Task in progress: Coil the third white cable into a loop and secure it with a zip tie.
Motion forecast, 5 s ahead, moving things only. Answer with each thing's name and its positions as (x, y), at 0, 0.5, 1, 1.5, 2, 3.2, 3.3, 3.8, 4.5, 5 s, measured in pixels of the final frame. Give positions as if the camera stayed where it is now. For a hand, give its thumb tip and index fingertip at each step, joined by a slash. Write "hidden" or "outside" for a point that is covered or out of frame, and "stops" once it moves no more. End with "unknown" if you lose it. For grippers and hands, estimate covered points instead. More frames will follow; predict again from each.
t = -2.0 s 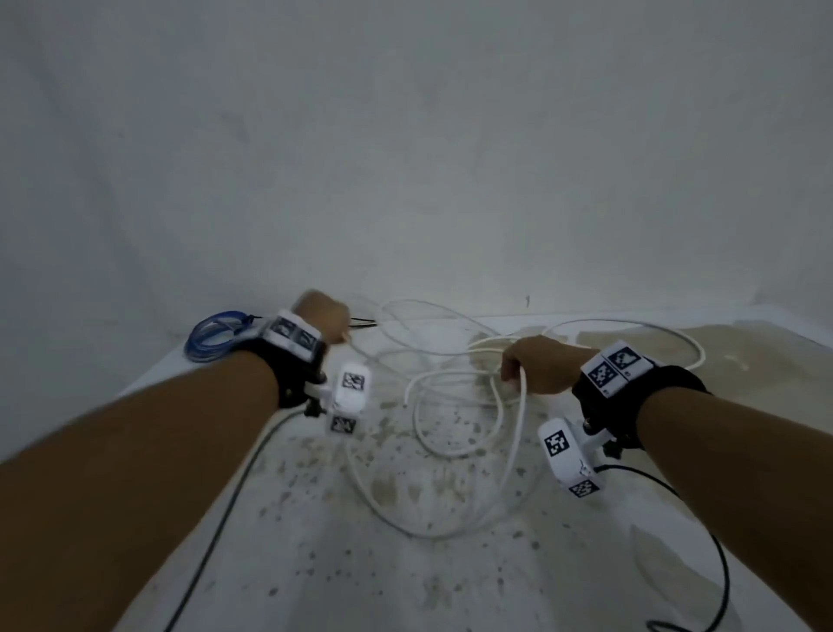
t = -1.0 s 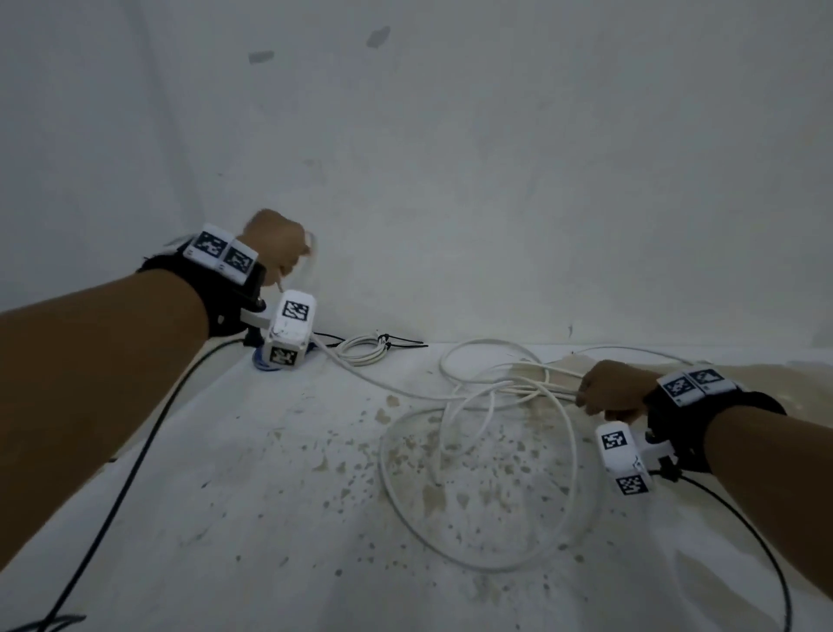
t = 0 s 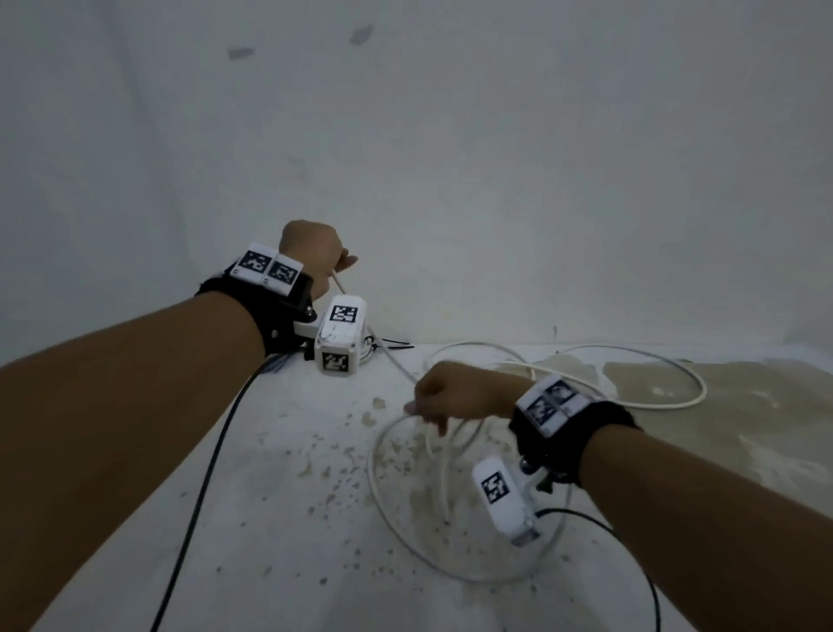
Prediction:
white cable: (394, 361) (476, 284) (433, 196) (499, 273) (425, 272) (416, 324) (419, 324) (517, 335) (463, 339) (444, 372)
left hand: (332, 241)/(341, 235) (435, 261)/(432, 283) (285, 169)/(298, 195) (505, 273)/(504, 287) (411, 191)/(419, 210) (335, 306)/(332, 318) (352, 310)/(351, 316) (476, 246)/(460, 221) (394, 283)/(408, 281) (432, 246)/(446, 261)
right hand: (404, 413)/(432, 428) (479, 303)/(490, 296) (571, 292)/(564, 345) (593, 154)/(568, 190) (441, 352)/(458, 379) (460, 246)/(473, 276) (466, 266)/(479, 282) (639, 294)/(625, 288) (557, 285)/(532, 315) (460, 237)/(443, 263)

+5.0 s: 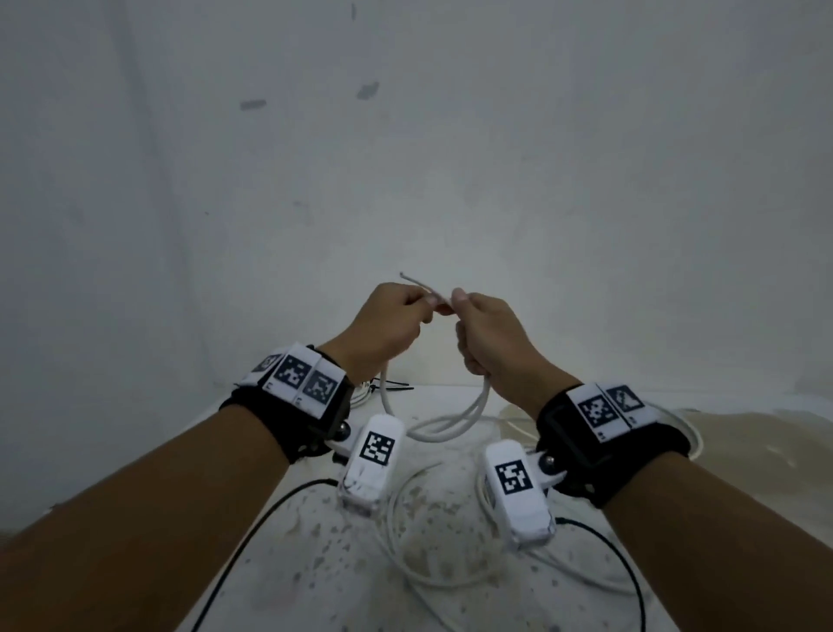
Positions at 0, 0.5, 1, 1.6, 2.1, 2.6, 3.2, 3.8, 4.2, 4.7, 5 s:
white cable: (442, 427) (453, 410) (456, 400) (460, 395) (457, 408) (466, 322) (493, 347) (454, 358) (452, 365) (458, 367) (455, 358)
left hand: (432, 297)/(445, 313) (456, 310)/(458, 317) (450, 298)/(459, 320) (444, 300)/(448, 325) (445, 305)/(450, 334) (468, 354)/(496, 390) (457, 320)/(467, 323) (433, 292)/(444, 304) (437, 288)/(449, 300) (461, 290)/(471, 307) (453, 259)/(469, 286)
right hand: (460, 288)/(443, 313) (479, 301)/(470, 321) (480, 307)/(475, 321) (497, 296)/(506, 316) (450, 316)/(456, 346) (510, 271)/(501, 294) (557, 283)/(538, 309) (497, 302)/(491, 330) (488, 304)/(485, 333) (487, 304)/(488, 335) (484, 292)/(480, 316)

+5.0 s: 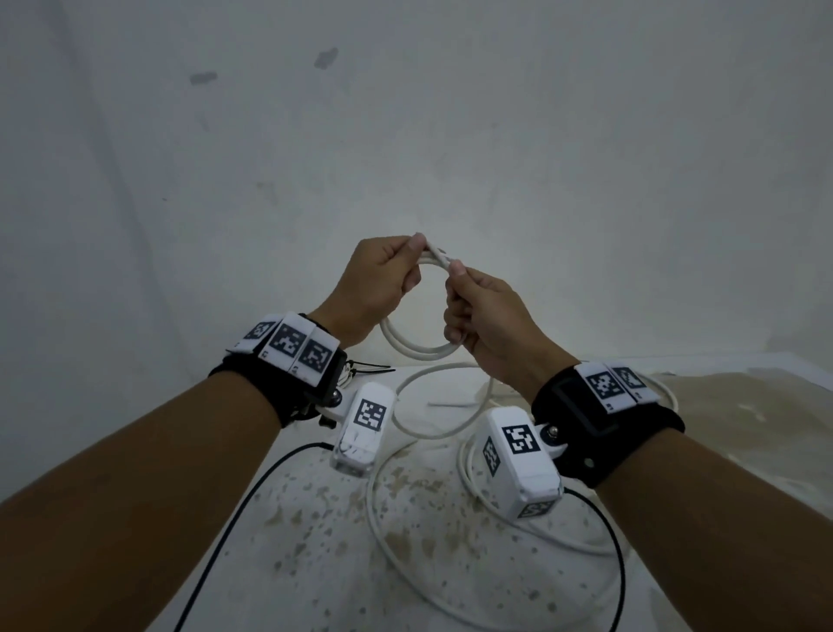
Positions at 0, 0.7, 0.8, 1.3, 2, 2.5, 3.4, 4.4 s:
white cable: (426, 336) (425, 330) (426, 324) (425, 321) (429, 333) (431, 337) (476, 295) (441, 325)
left hand: (417, 233)/(436, 261) (413, 243)/(418, 268) (407, 238)/(413, 263) (402, 233)/(415, 255) (415, 249)/(430, 271) (417, 254)/(424, 281) (389, 318)/(401, 309) (392, 310)/(386, 326)
right hand: (451, 266)/(447, 291) (457, 266)/(450, 299) (452, 262)/(448, 294) (446, 274)/(434, 300) (443, 282)/(438, 299) (441, 272)/(436, 304) (537, 242)/(523, 262) (492, 270)/(474, 297)

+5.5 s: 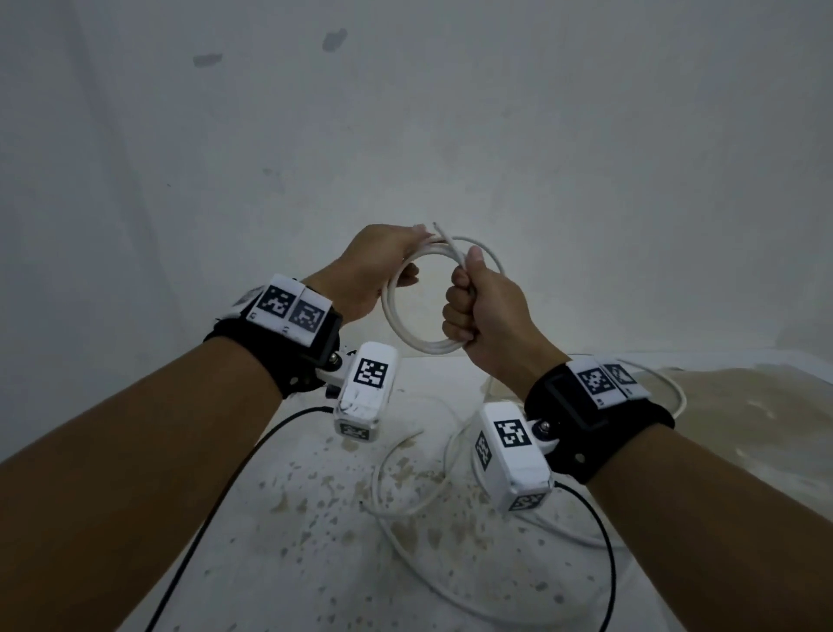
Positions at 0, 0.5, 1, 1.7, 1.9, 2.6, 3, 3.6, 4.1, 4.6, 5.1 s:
white cable: (432, 297) (442, 292) (435, 304) (424, 327) (423, 322) (431, 311) (426, 325) (436, 339) (485, 265) (471, 284) (458, 292)
left hand: (426, 228)/(438, 248) (412, 244)/(429, 252) (418, 257)/(435, 258) (435, 253)/(434, 291) (432, 248)/(430, 281) (419, 229)/(432, 253) (430, 249)/(435, 280) (444, 260)/(430, 297) (459, 321)/(475, 351) (420, 288)/(435, 307) (415, 277)/(431, 280)
right hand: (475, 248)/(467, 284) (495, 248)/(483, 281) (479, 257)/(471, 291) (444, 264)/(443, 311) (488, 247)/(482, 275) (457, 266)/(428, 297) (444, 270)/(421, 305) (453, 272)/(446, 306) (552, 238)/(519, 256) (533, 249)/(506, 273) (517, 259)/(489, 282)

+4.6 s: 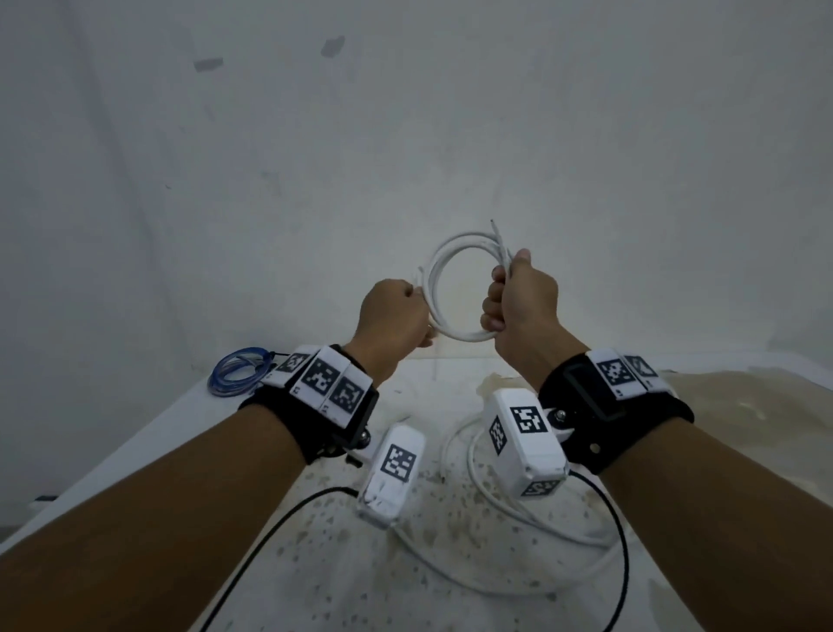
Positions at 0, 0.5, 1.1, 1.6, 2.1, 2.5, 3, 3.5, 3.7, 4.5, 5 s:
white cable: (466, 287) (454, 294) (428, 320) (423, 318) (424, 283) (437, 295) (432, 338) (437, 342) (434, 324) (461, 358) (496, 374)
left hand: (417, 291)/(431, 309) (411, 280)/(427, 282) (412, 263)/(434, 277) (421, 248)/(419, 281) (389, 214)/(396, 248) (404, 245)/(412, 265) (439, 282)/(427, 308) (437, 287)/(435, 299) (420, 274)/(421, 283) (460, 294)/(453, 313) (501, 308)/(491, 327)
right hand: (527, 253)/(501, 275) (512, 262)/(484, 285) (465, 267)/(450, 301) (466, 246)/(467, 289) (466, 248)/(427, 280) (476, 236)/(468, 276) (435, 263)/(441, 307) (441, 266)/(445, 300) (470, 268)/(457, 305) (490, 299)/(480, 334) (544, 322)/(515, 349)

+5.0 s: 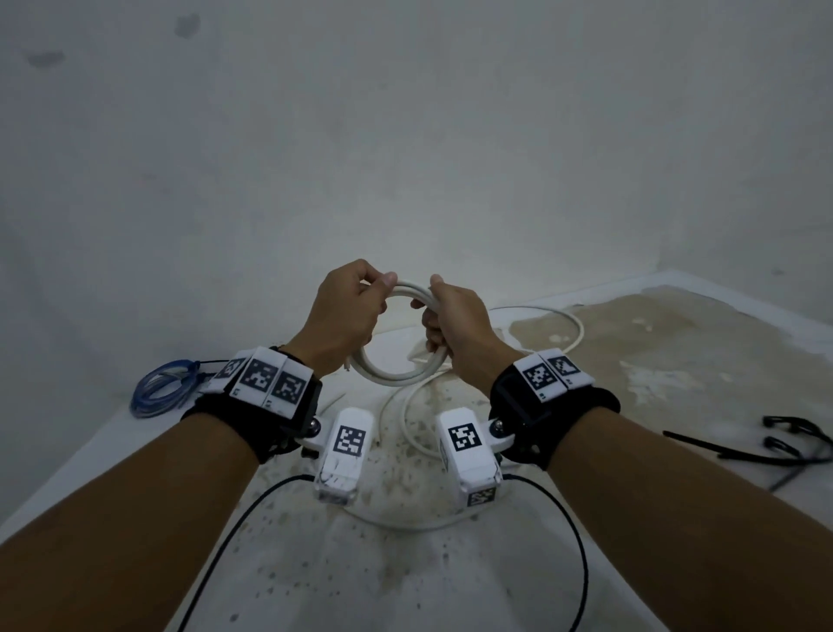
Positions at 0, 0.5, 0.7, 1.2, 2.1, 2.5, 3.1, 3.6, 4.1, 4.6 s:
white cable: (398, 334) (498, 363) (522, 377) (524, 384) (403, 389) (336, 419) (345, 362) (360, 350) (338, 345) (353, 359)
black zip tie: hidden hidden hidden (767, 429) (416, 353) (346, 377) (346, 347) (361, 330) (336, 300) (350, 309)
left hand: (390, 270)/(386, 290) (503, 292)/(493, 313) (531, 304)/(520, 325) (539, 313)/(525, 334) (400, 328)/(393, 347) (339, 359)/(333, 376) (341, 312)/(334, 309) (346, 300)/(350, 322) (318, 293)/(324, 316) (337, 308)/(348, 327)
right hand: (435, 277)/(412, 307) (609, 322)/(616, 350) (751, 376)/(755, 395) (764, 366)/(775, 389) (406, 317)/(405, 311) (348, 356)/(343, 350) (338, 306)/(334, 302) (352, 300)/(348, 297) (318, 309)/(320, 310) (345, 301)/(361, 260)

